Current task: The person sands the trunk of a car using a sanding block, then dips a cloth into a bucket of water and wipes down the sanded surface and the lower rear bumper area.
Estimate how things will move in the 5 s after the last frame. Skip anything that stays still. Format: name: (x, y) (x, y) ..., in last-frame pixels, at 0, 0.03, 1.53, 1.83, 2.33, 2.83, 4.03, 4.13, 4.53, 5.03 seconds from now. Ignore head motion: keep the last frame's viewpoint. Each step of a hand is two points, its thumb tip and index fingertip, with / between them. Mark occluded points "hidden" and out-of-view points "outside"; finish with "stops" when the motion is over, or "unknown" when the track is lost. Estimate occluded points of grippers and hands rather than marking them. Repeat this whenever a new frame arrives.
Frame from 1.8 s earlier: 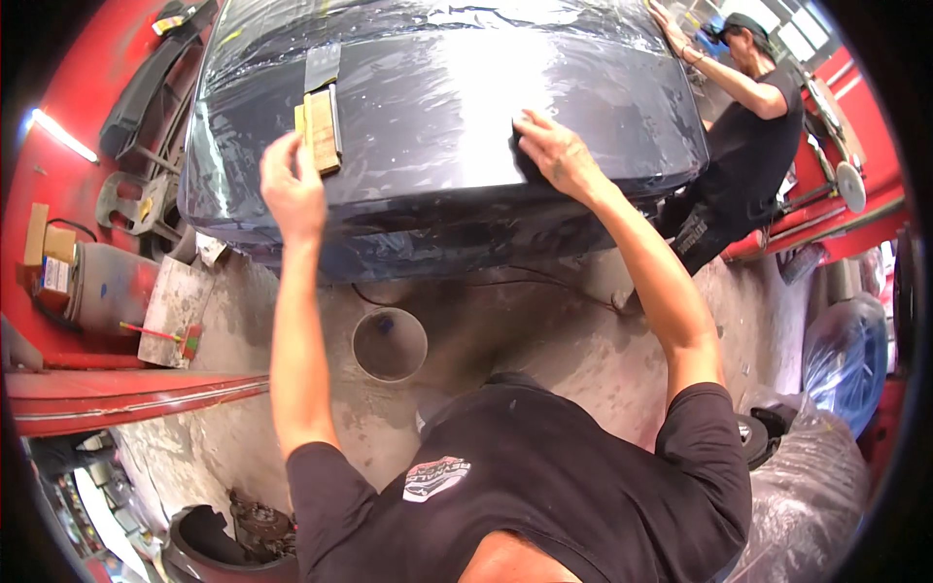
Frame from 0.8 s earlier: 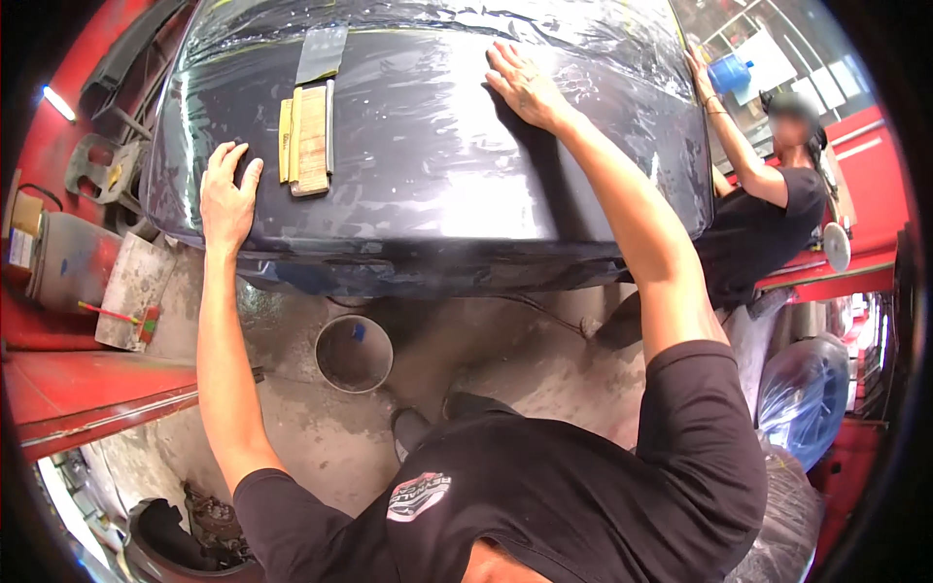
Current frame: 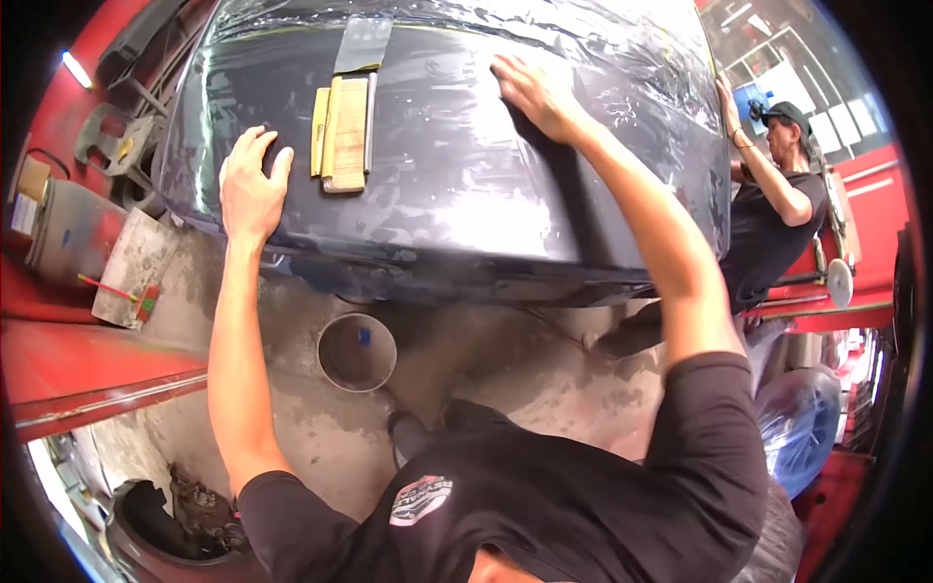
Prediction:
small folded gray sandpaper: (509, 77) (508, 62) (580, 136) (609, 97) (620, 99) (598, 90) (562, 102) (563, 76) (656, 114) (679, 148)
left hand: (284, 155)/(268, 139) (280, 156)/(264, 139) (251, 168)/(243, 152) (260, 160)/(254, 143) stops
right hand: (508, 94)/(495, 66) (498, 92)/(487, 65) (570, 161)/(571, 129) (595, 117)/(596, 91) (607, 117)/(614, 90) (584, 109)/(592, 82) (542, 127)/(546, 95) (540, 95)/(551, 70) (637, 100)/(648, 102) (656, 131)/(665, 134)

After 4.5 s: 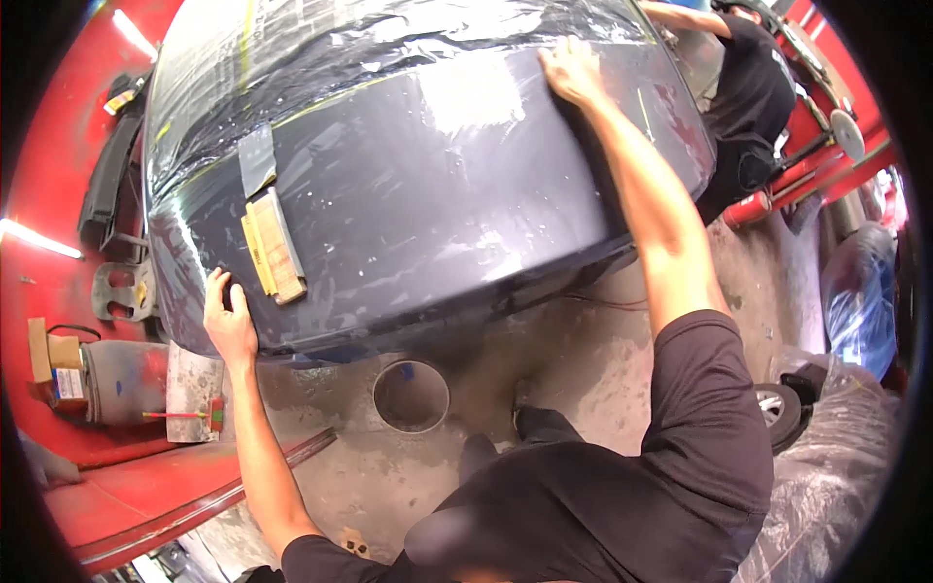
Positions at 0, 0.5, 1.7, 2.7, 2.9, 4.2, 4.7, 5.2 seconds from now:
small folded gray sandpaper: (564, 58) (608, 80) hidden (622, 179) (678, 133) (656, 89) (631, 70) (589, 69)
right hand: (537, 56)/(552, 50) (575, 76)/(589, 72) (518, 238)/(532, 214) (611, 187)/(616, 172) (648, 130)/(654, 126) (627, 86)/(639, 82) (611, 63)/(619, 55) (581, 69)/(586, 68)

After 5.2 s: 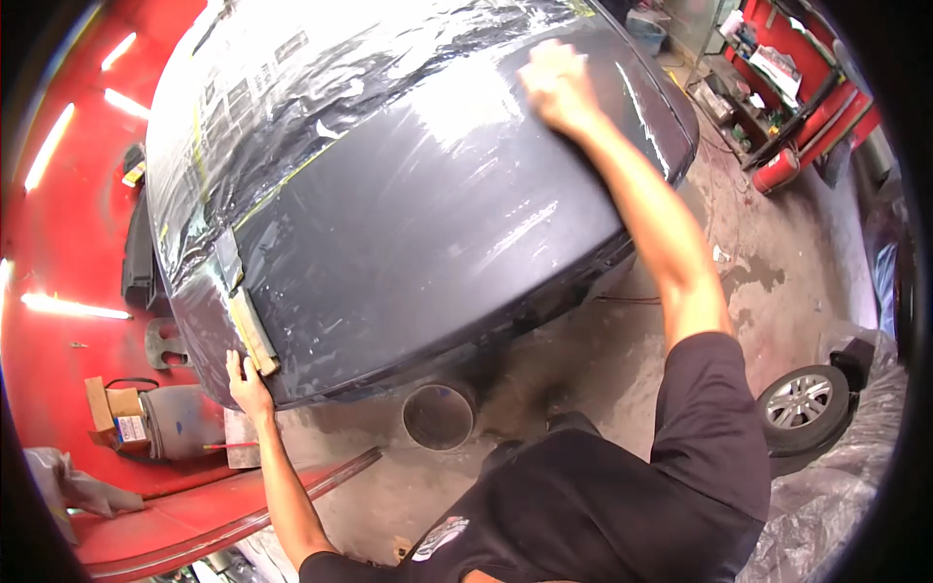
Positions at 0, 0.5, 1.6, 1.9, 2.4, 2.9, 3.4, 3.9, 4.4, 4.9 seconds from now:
small folded gray sandpaper: (548, 64) (485, 89) (557, 54) (588, 27) (593, 33) (602, 49) (549, 101) (425, 127) (337, 166) (353, 154)
right hand: (537, 68)/(546, 63) (479, 94)/(482, 85) (540, 65)/(553, 47) (570, 31)/(580, 24) (587, 35)/(600, 31) (580, 46)/(593, 43) (542, 108)/(554, 77) (439, 132)/(445, 130) (355, 179)/(351, 167) (358, 160)/(357, 141)

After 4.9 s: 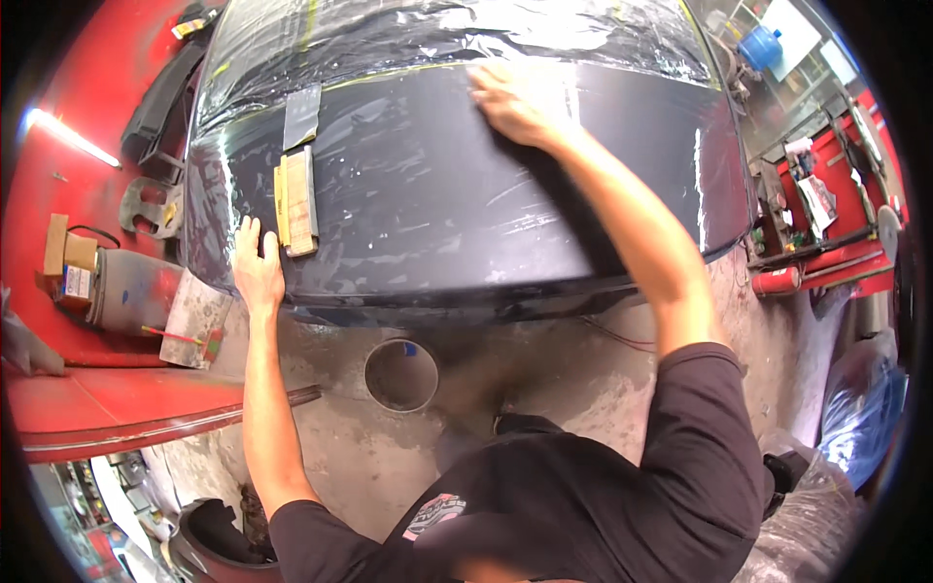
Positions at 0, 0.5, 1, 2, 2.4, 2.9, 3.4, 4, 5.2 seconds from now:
small folded gray sandpaper: (488, 82) (375, 125) (409, 164) (520, 237) (663, 220) (643, 123) (639, 111) (634, 97) (712, 98)
left hand: (272, 231)/(258, 217) (273, 227)/(260, 211) (266, 227)/(253, 212) (273, 223)/(260, 205) (275, 220)/(263, 200) (262, 232)/(252, 213) (262, 243)/(249, 223) (264, 238)/(253, 218) (247, 244)/(241, 225)
right hand: (494, 90)/(496, 73) (376, 155)/(383, 128) (390, 198)/(410, 169) (490, 251)/(511, 227) (631, 233)/(639, 225) (614, 124)/(627, 124) (525, 103)/(530, 86) (619, 100)/(630, 90) (702, 99)/(707, 91)

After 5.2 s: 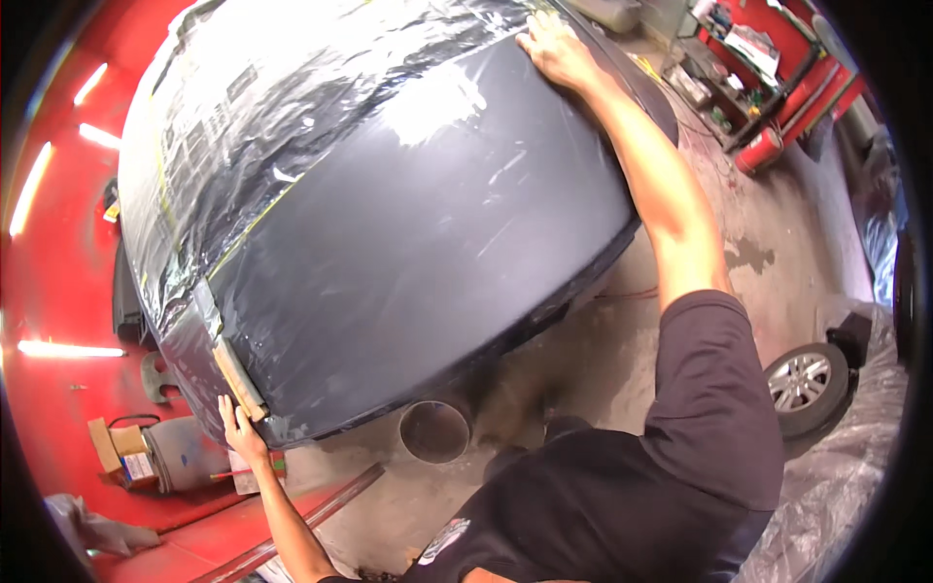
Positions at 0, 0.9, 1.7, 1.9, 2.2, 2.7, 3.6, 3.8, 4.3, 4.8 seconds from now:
small folded gray sandpaper: (541, 31) (549, 111) (615, 146) (649, 146) (613, 196) (573, 104) (476, 79) (522, 67) (546, 48) (483, 78)
left hand: (235, 417)/(224, 403) (230, 418)/(219, 405) (230, 405)/(220, 394) (230, 397)/(221, 386) (229, 409)/(219, 398) (233, 408)/(222, 397) (234, 418)/(222, 405) (237, 410)/(225, 397) stops
right hand: (528, 42)/(532, 26) (529, 131)/(541, 101) (587, 166)/(599, 142) (629, 153)/(634, 143) (589, 208)/(607, 179) (552, 131)/(562, 100) (465, 110)/(463, 94) (506, 87)/(512, 70) (543, 50)/(546, 30) (342, 215)/(334, 186)

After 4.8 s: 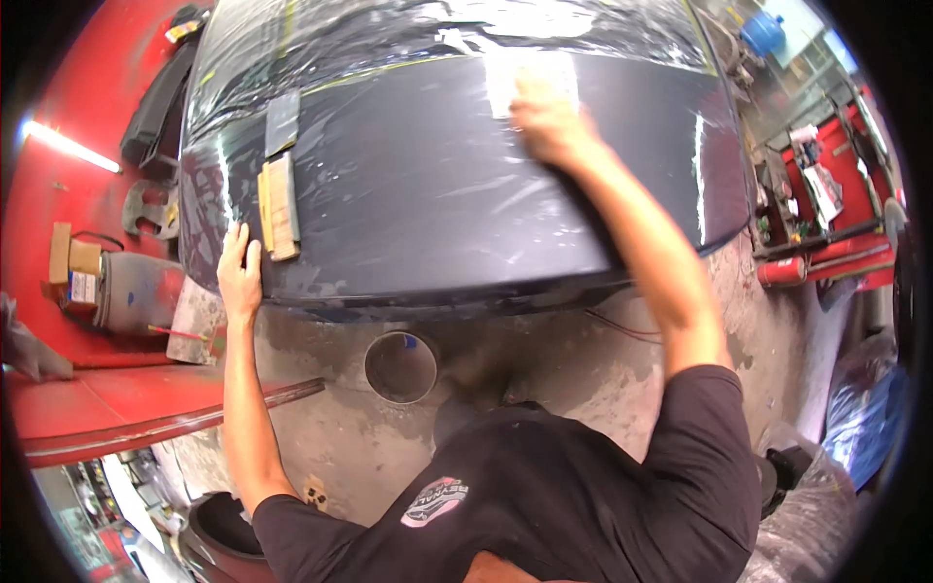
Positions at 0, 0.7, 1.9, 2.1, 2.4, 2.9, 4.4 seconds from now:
small folded gray sandpaper: (658, 88) (558, 78) (377, 181) (351, 201) hidden hidden (656, 181)
left hand: (254, 242)/(245, 225) (255, 253)/(245, 231) (261, 229)/(247, 206) (254, 232)/(241, 209) (259, 226)/(245, 204) (264, 222)/(249, 199) (257, 227)/(242, 206)
right hand: (507, 106)/(510, 81) (514, 87)/(512, 62) (489, 173)/(495, 144) (366, 217)/(373, 190) (525, 192)/(535, 160) (523, 177)/(525, 154) (595, 176)/(609, 148)

